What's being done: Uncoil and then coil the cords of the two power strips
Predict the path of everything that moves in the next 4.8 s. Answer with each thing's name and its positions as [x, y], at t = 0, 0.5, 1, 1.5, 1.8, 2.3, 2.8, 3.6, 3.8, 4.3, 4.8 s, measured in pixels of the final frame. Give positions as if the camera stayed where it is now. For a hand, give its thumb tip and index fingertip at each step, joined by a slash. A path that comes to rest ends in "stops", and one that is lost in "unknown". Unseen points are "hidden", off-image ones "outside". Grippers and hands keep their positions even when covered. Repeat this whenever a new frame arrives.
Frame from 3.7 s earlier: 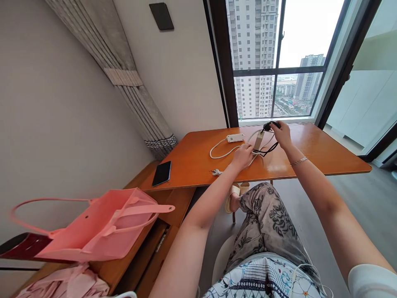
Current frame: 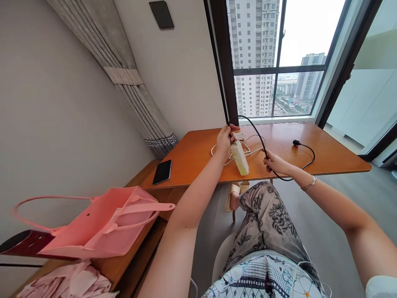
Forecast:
yellow power strip with black cord: [239, 157] [243, 159] [252, 166] [249, 175] [250, 177] [250, 171] [245, 166] [242, 172] [235, 168] [251, 188] [249, 184]
left hand: [231, 123]/[232, 128] [245, 124]/[242, 134] [249, 125]/[249, 139] [250, 128]/[248, 144] [254, 131]/[253, 142] [238, 125]/[238, 136] [240, 128]/[241, 138] [251, 137]/[251, 142] [240, 132]/[240, 137] [245, 134]/[243, 146] [247, 134]/[247, 145]
right hand: [263, 161]/[259, 150] [259, 151]/[254, 149] [251, 130]/[247, 126] [255, 130]/[252, 134] [257, 131]/[258, 136] [262, 146]/[255, 141] [256, 159]/[254, 157] [251, 163]/[249, 151] [255, 168]/[253, 164] [256, 130]/[253, 136] [258, 132]/[260, 141]

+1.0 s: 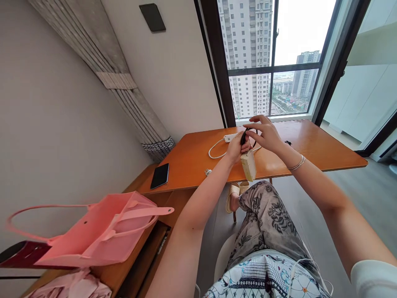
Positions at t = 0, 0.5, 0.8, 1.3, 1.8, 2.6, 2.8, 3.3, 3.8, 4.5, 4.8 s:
yellow power strip with black cord: [249, 166] [247, 175] [247, 177] [247, 171] [242, 166] [239, 172] [232, 168] [249, 188] [247, 185] [245, 176] [245, 172]
left hand: [244, 125]/[245, 139] [246, 128]/[244, 144] [250, 131]/[249, 141] [234, 126]/[234, 137] [235, 128]/[236, 138] [247, 137]/[247, 142] [236, 133]/[236, 138] [241, 134]/[239, 147] [242, 134]/[243, 145] [235, 130]/[238, 141] [243, 136]/[246, 132]
right hand: [247, 130]/[242, 126] [250, 130]/[248, 134] [252, 130]/[254, 136] [259, 145]/[252, 141] [253, 158]/[251, 156] [247, 163]/[245, 151] [252, 168]/[250, 164] [252, 129]/[249, 136] [253, 131]/[256, 140] [253, 167]/[251, 156] [256, 175]/[251, 158]

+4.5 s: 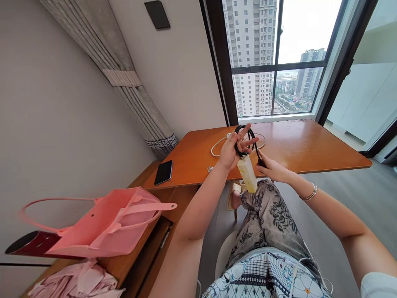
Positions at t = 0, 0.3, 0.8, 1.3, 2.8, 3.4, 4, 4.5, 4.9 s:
yellow power strip with black cord: [247, 174] [247, 170] [248, 172] [251, 175] [269, 143] [269, 138] [273, 141] [270, 144] [265, 147]
left hand: [238, 127]/[241, 139] [246, 134]/[249, 130] [245, 134]/[248, 131] [239, 131]/[245, 139] [237, 134]/[240, 144] [249, 151]/[243, 149] [257, 156]/[248, 152] [254, 157]/[249, 155] [250, 143]/[253, 152]
right hand: [255, 165]/[253, 154] [258, 173]/[254, 156] [248, 181]/[252, 142] [249, 161]/[255, 135] [265, 154]/[256, 146] [271, 142]/[261, 143] [274, 145]/[265, 146] [272, 148]/[267, 148] [269, 149]/[266, 147]

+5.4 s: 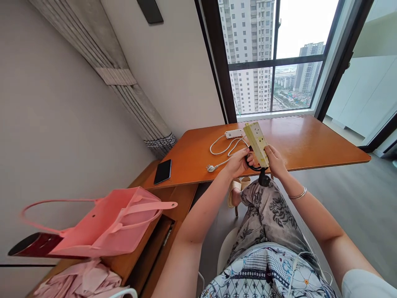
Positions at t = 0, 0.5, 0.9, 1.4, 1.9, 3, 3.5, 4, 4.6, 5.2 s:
yellow power strip with black cord: [256, 144] [255, 147] [256, 146] [252, 142] [258, 138] [286, 128] [287, 128] [284, 125] stops
left hand: [251, 145]/[251, 152] [255, 151]/[253, 149] [256, 147]/[254, 151] [253, 144]/[252, 148] [259, 142]/[257, 144] [253, 159]/[256, 159] stops
right hand: [265, 145]/[260, 150] [262, 146]/[259, 150] [259, 151]/[260, 146] [262, 145]/[260, 148] [268, 138]/[267, 144] [293, 126]/[293, 125] [287, 134]/[287, 136] [287, 131]/[287, 132] [280, 134]/[284, 133] [280, 133]/[288, 129]

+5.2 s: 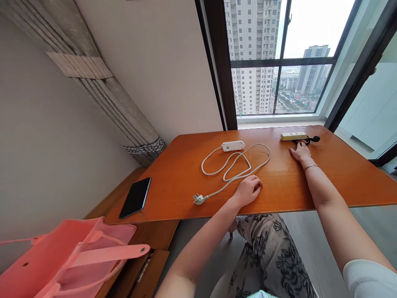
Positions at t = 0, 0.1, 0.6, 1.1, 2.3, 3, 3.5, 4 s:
white power strip with white cord: [233, 146] [233, 146] [233, 146] [233, 146] [227, 140] [215, 137] [247, 156] [255, 161]
left hand: [259, 187]/[262, 188] [259, 187]/[262, 188] [260, 187]/[263, 188] [240, 166]/[243, 161] [225, 131]/[231, 132] [190, 132]/[208, 123] [240, 161]/[238, 163] [253, 159]/[257, 166]
right hand: [289, 148]/[298, 143] [290, 147]/[297, 143] [292, 151]/[296, 150] [293, 154]/[294, 155] [245, 166]/[240, 155] [271, 159]/[274, 163] [274, 139]/[269, 148] [242, 181]/[246, 182]

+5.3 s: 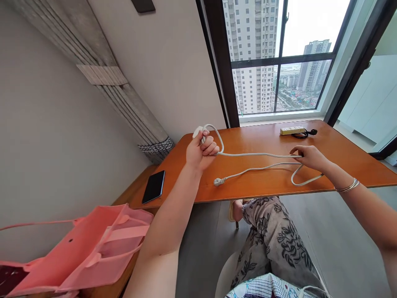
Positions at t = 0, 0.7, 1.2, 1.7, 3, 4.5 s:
white power strip with white cord: [200, 134] [215, 139] [248, 152] [248, 160] [260, 161] [257, 167]
left hand: [198, 130]/[202, 135] [203, 129]/[205, 137] [232, 147]/[229, 160] [240, 151]/[237, 164] [245, 146]/[245, 156] [254, 165]/[252, 171]
right hand: [291, 157]/[289, 157] [285, 167]/[277, 153] [251, 151]/[249, 142] [249, 154]/[242, 151] [257, 151]/[252, 148] [263, 169]/[264, 161]

